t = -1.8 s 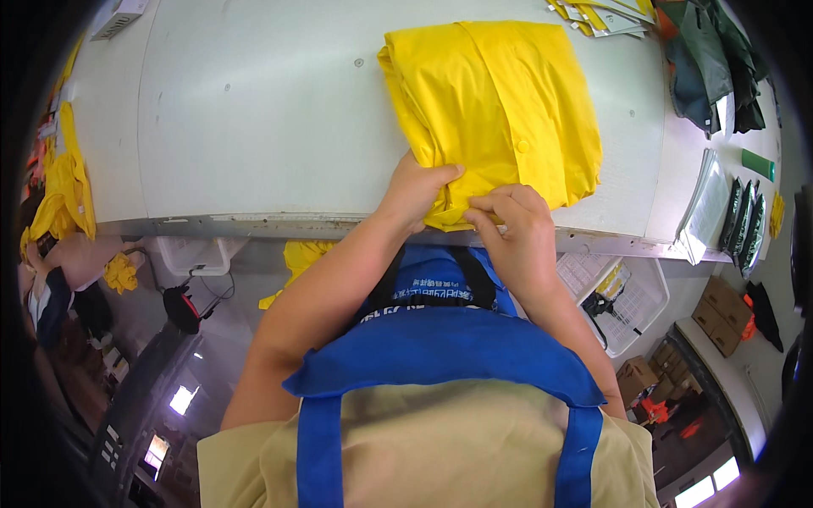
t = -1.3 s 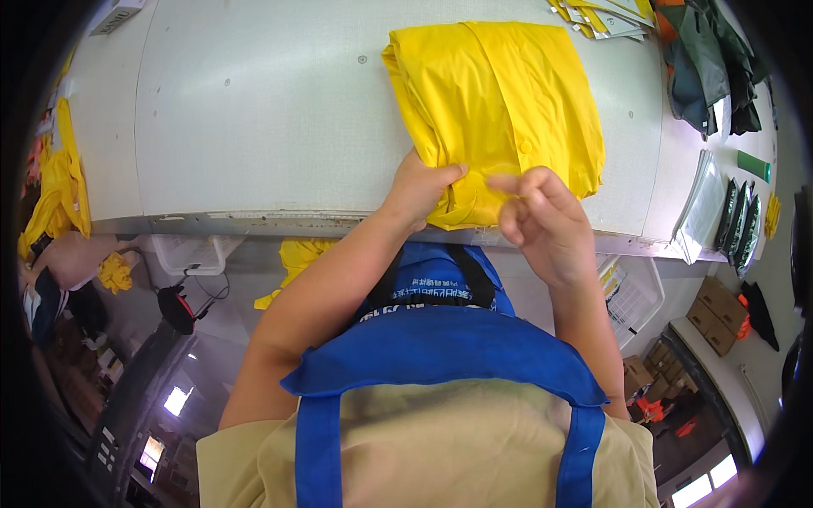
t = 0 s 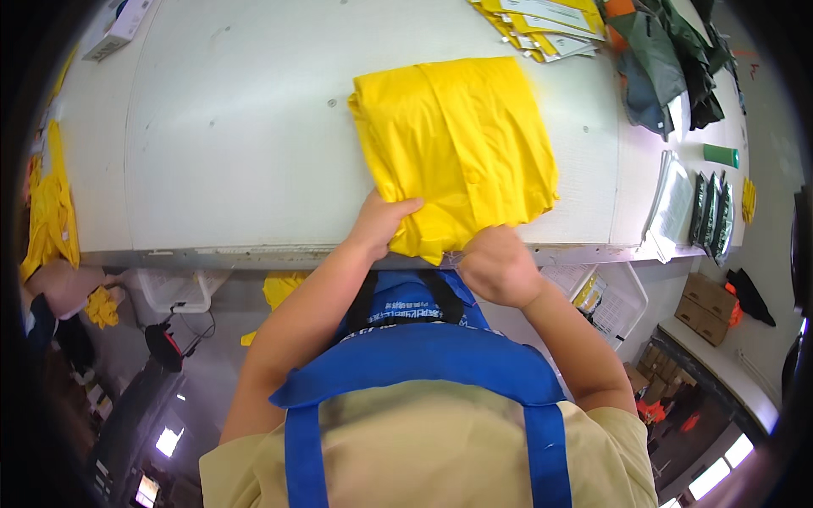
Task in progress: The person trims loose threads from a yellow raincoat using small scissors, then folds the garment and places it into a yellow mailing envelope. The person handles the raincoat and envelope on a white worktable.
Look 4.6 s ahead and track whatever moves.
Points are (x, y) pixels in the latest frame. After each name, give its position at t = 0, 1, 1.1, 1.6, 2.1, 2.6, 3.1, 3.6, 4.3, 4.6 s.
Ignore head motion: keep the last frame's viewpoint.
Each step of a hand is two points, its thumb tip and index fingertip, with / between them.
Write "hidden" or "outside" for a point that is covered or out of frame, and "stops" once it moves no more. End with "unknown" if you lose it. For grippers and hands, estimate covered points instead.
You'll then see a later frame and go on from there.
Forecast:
folded yellow raincoat: (455, 152) (453, 157) (452, 156) (425, 162) (401, 163) (400, 232) (480, 207) (537, 153) (415, 226) (424, 166)
yellow envelope with white label: (549, 10) (549, 10) (549, 10) (549, 10) (549, 10) (549, 10) outside (432, 43) (351, 91) (345, 68)
left hand: (422, 199)/(420, 178) (411, 199)/(406, 179) (412, 201)/(409, 180) (414, 219)/(406, 201) (426, 220)/(437, 215) (391, 152)/(396, 131) (486, 12)/(470, 13) (377, 114)/(361, 109) (341, 145)/(354, 126) (335, 158)/(357, 134)
right hand: (476, 257)/(478, 257) (549, 188)/(552, 190) (543, 170)/(533, 172) (472, 188)/(478, 156) (415, 254)/(464, 171) (478, 276)/(466, 205) (517, 263)/(522, 223) (557, 209)/(561, 181) (482, 260)/(470, 214) (468, 208)/(474, 173)

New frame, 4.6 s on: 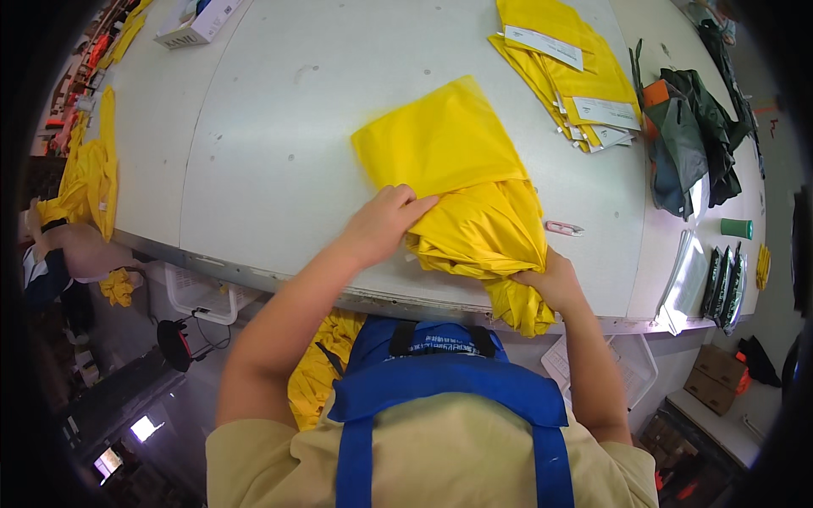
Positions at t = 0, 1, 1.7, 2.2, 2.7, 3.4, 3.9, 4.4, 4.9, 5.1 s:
folded yellow raincoat: (483, 239) (465, 282) (464, 319) (532, 238) (462, 260) (478, 245) (471, 269) (493, 269) (500, 262) (510, 257)
yellow envelope with white label: (438, 146) (411, 187) (388, 165) (384, 165) (375, 173) (418, 162) (383, 180) (485, 163) (501, 161) (506, 165)
left hand: (414, 220)/(436, 204) (448, 231)/(445, 209) (420, 311)/(448, 295) (405, 212)/(411, 195) (380, 228)/(383, 216) (407, 243)/(405, 237) (464, 195)/(460, 186) (423, 258)/(407, 213) (453, 253)/(455, 212) (453, 282)/(459, 240)
right hand: (515, 279)/(523, 250) (510, 306)/(511, 259) (501, 359)/(505, 285) (551, 282)/(562, 250) (505, 292)/(505, 252) (497, 262)/(510, 233) (472, 265)/(491, 206) (506, 225)/(507, 206) (517, 213)/(518, 191) (541, 201)/(524, 187)

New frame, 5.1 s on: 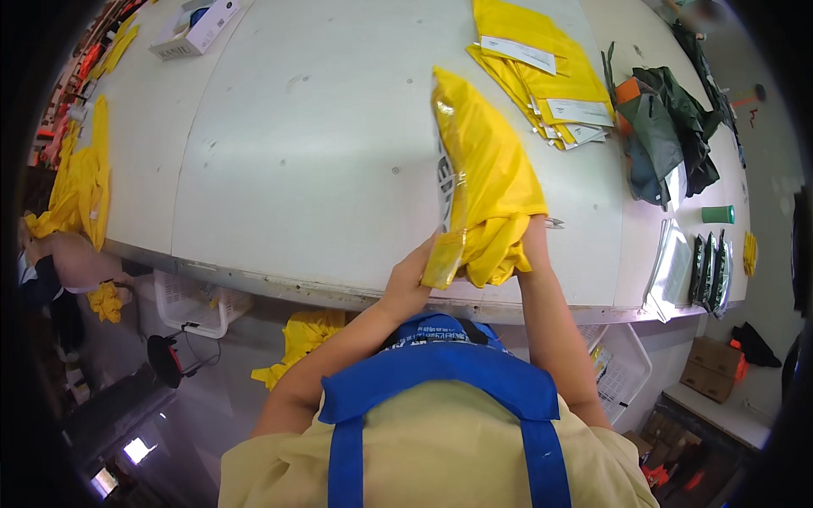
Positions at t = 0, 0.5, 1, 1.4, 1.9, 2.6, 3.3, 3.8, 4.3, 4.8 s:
folded yellow raincoat: (493, 248) (448, 258) (455, 260) (446, 262) (438, 265) hidden hidden (445, 292) (441, 291) (460, 241)
yellow envelope with white label: (483, 159) (445, 174) (455, 173) (438, 169) (438, 173) (438, 184) (430, 178) (437, 199) (425, 206) (483, 152)
left hand: (439, 275)/(443, 234) (443, 254)/(445, 216) (430, 265)/(441, 223) (436, 248)/(433, 210) (426, 249)/(432, 221) (456, 249)/(471, 223) (460, 251)/(454, 214) (430, 273)/(421, 240) (409, 295)/(411, 248) (408, 208)/(417, 183)
right hand: (518, 192)/(502, 182) (468, 224)/(465, 205) (457, 200)/(469, 166) unknown

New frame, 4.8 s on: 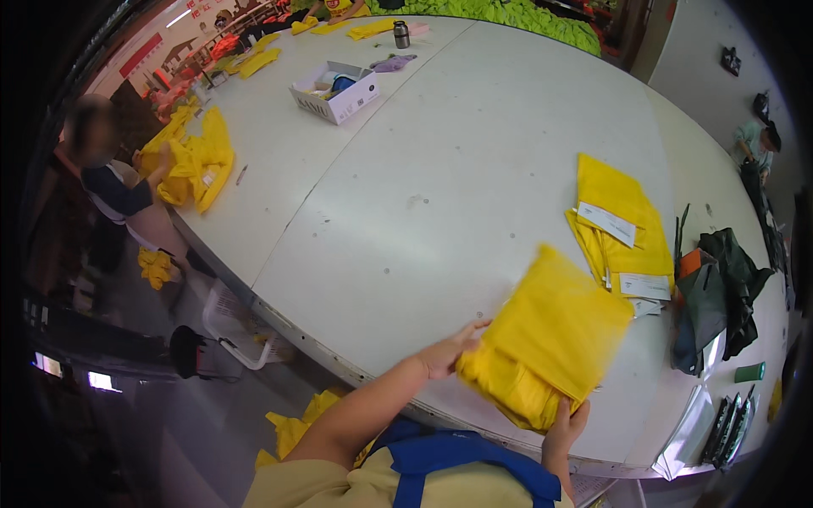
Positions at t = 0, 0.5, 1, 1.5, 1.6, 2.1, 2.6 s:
folded yellow raincoat: (514, 387) (506, 360) (517, 377) (507, 397) (508, 399) (509, 402) (511, 407)
yellow envelope with white label: (556, 324) (526, 414) (539, 420) (541, 426) (541, 425) (543, 429) (545, 436)
left hand: (485, 353)/(496, 331) (496, 353)/(485, 345) (507, 391)/(499, 382) (503, 370)/(501, 369) (504, 371)/(503, 369) (510, 378)/(518, 380) (523, 399)/(524, 392)
right hand: (558, 405)/(569, 397) (541, 367)/(552, 351) (529, 359)/(533, 350) (531, 357)/(549, 361) (532, 359)/(546, 359) (534, 367)/(540, 356) (535, 379)/(538, 371)

